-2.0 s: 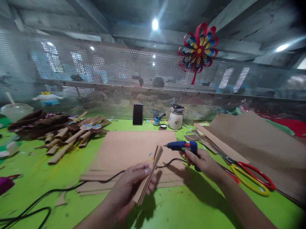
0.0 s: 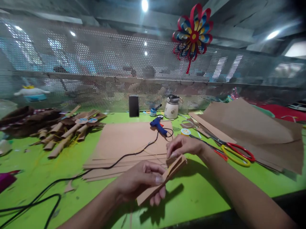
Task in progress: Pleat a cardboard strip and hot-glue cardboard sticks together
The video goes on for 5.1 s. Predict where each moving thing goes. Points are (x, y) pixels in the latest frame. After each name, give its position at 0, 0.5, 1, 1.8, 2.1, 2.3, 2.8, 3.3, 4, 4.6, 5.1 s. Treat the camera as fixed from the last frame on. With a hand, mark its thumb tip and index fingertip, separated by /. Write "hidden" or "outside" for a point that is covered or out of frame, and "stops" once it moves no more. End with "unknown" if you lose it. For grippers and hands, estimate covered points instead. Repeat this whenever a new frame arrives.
pleated brown cardboard strip: (161, 181) (161, 180) (158, 174) (158, 172) (158, 170) (158, 169) (154, 163) (155, 159) (156, 165) stops
left hand: (155, 182)/(160, 184) (155, 183)/(161, 183) (153, 176)/(156, 180) (153, 173)/(155, 172) (153, 171)/(155, 170) (153, 169)/(153, 168) (149, 163)/(147, 161) (151, 161)/(152, 162) (151, 161)/(152, 165) stops
right hand: (165, 160)/(159, 160) (169, 173)/(151, 169) (174, 152)/(176, 154) (172, 147)/(175, 149) (168, 148)/(171, 151) (166, 149)/(168, 152) (164, 136)/(162, 135) (148, 144)/(153, 133) (150, 145)/(153, 135) (148, 148)/(151, 136) (149, 153)/(152, 133)

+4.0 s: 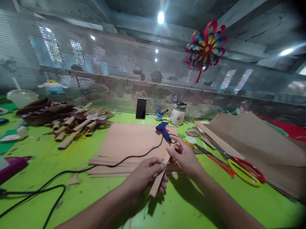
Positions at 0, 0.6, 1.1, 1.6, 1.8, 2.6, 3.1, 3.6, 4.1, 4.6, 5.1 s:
pleated brown cardboard strip: (162, 171) (159, 174) (161, 173) (161, 173) (161, 174) (162, 173) (162, 173) (163, 169) (164, 166) (164, 163) (162, 163)
left hand: (157, 166)/(157, 170) (159, 165)/(157, 170) (159, 165)/(157, 172) (158, 166)/(157, 169) (158, 168)/(158, 170) (158, 170)/(159, 172) (158, 171)/(158, 173) (159, 168)/(158, 171) (160, 169)/(155, 177) (160, 166)/(155, 174) (157, 165)/(154, 170)
right hand: (158, 149)/(160, 140) (155, 152)/(157, 141) (155, 158)/(159, 138) (156, 161)/(158, 139) (156, 161)/(158, 140) (160, 153)/(159, 141) (162, 148)/(158, 144) (156, 160)/(160, 138) (158, 155)/(160, 138) (154, 158)/(160, 139) (154, 158)/(157, 143)

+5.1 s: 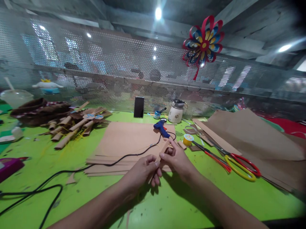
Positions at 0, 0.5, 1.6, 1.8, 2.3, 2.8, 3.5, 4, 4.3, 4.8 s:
pleated brown cardboard strip: (159, 160) (159, 161) (161, 158) (161, 157) (159, 154) (161, 156) (160, 155) (162, 159) (161, 156) (162, 160)
right hand: (151, 156)/(154, 141) (151, 157)/(155, 138) (154, 150)/(159, 136) (152, 152)/(159, 136) (148, 153)/(157, 134) (152, 152)/(161, 133) (153, 151)/(159, 135) (152, 152)/(159, 135) (159, 143)/(161, 135) (158, 145)/(162, 133)

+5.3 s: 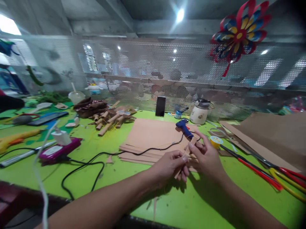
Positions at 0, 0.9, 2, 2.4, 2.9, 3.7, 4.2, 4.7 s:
pleated brown cardboard strip: (186, 156) (188, 157) (187, 161) (188, 162) (188, 164) (184, 167) (186, 167) (193, 176)
left hand: (180, 158)/(178, 165) (183, 158)/(179, 165) (178, 155)/(183, 164) (177, 156)/(186, 167) (176, 157)/(185, 170) (175, 157)/(187, 175) (174, 155)/(190, 178) (184, 171)/(186, 173)
right hand: (180, 145)/(184, 132) (184, 143)/(184, 135) (195, 134)/(184, 137) (206, 137)/(197, 125) (200, 156)/(191, 143) (199, 161)/(198, 155) (202, 161)/(200, 152) (199, 163)/(192, 152)

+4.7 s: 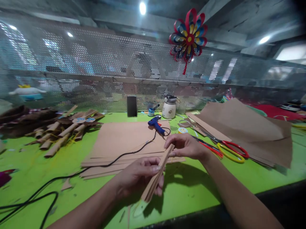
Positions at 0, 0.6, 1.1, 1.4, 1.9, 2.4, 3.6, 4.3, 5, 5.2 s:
pleated brown cardboard strip: (159, 172) (156, 172) (148, 146) (141, 141) (144, 141) (144, 142) (149, 149) (155, 160) (159, 142) (153, 152)
left hand: (151, 170)/(153, 170) (149, 172)/(151, 173) (138, 149)/(141, 145) (134, 142)/(134, 141) (136, 144)/(137, 144) (139, 147)/(139, 150) (145, 152)/(148, 153) (149, 168)/(153, 172) (120, 133)/(122, 138) (135, 145)/(138, 148)
right hand: (163, 159)/(157, 150) (168, 132)/(165, 131) (147, 135)/(146, 138) (132, 156)/(136, 166) (134, 154)/(139, 164) (137, 158)/(139, 159) (142, 144)/(145, 150) (147, 160)/(137, 157) (150, 147)/(149, 150) (151, 158)/(149, 160)

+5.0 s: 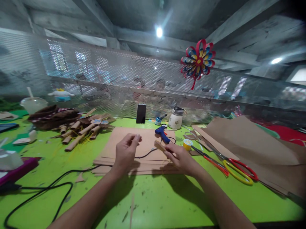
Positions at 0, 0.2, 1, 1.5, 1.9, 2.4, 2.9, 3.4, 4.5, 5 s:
pleated brown cardboard strip: (165, 151) (158, 159) (160, 157) (157, 165) (154, 169) (155, 159) (154, 159) (155, 160) (157, 166) (154, 154)
left hand: (132, 138)/(132, 142) (144, 150)/(145, 153) (148, 159)/(146, 165) (148, 154)/(149, 153) (154, 167)/(150, 174) (152, 159)/(149, 163) (151, 159)/(152, 162) (152, 158)/(152, 162) (155, 167)/(150, 178) (136, 140)/(135, 140)
right hand: (157, 154)/(155, 157) (156, 165)/(153, 167) (160, 159)/(160, 161) (156, 166)/(156, 167) (153, 167)/(154, 169) (159, 148)/(159, 142) (150, 154)/(153, 162) (151, 157)/(155, 163) (153, 167)/(152, 168) (155, 158)/(156, 160)

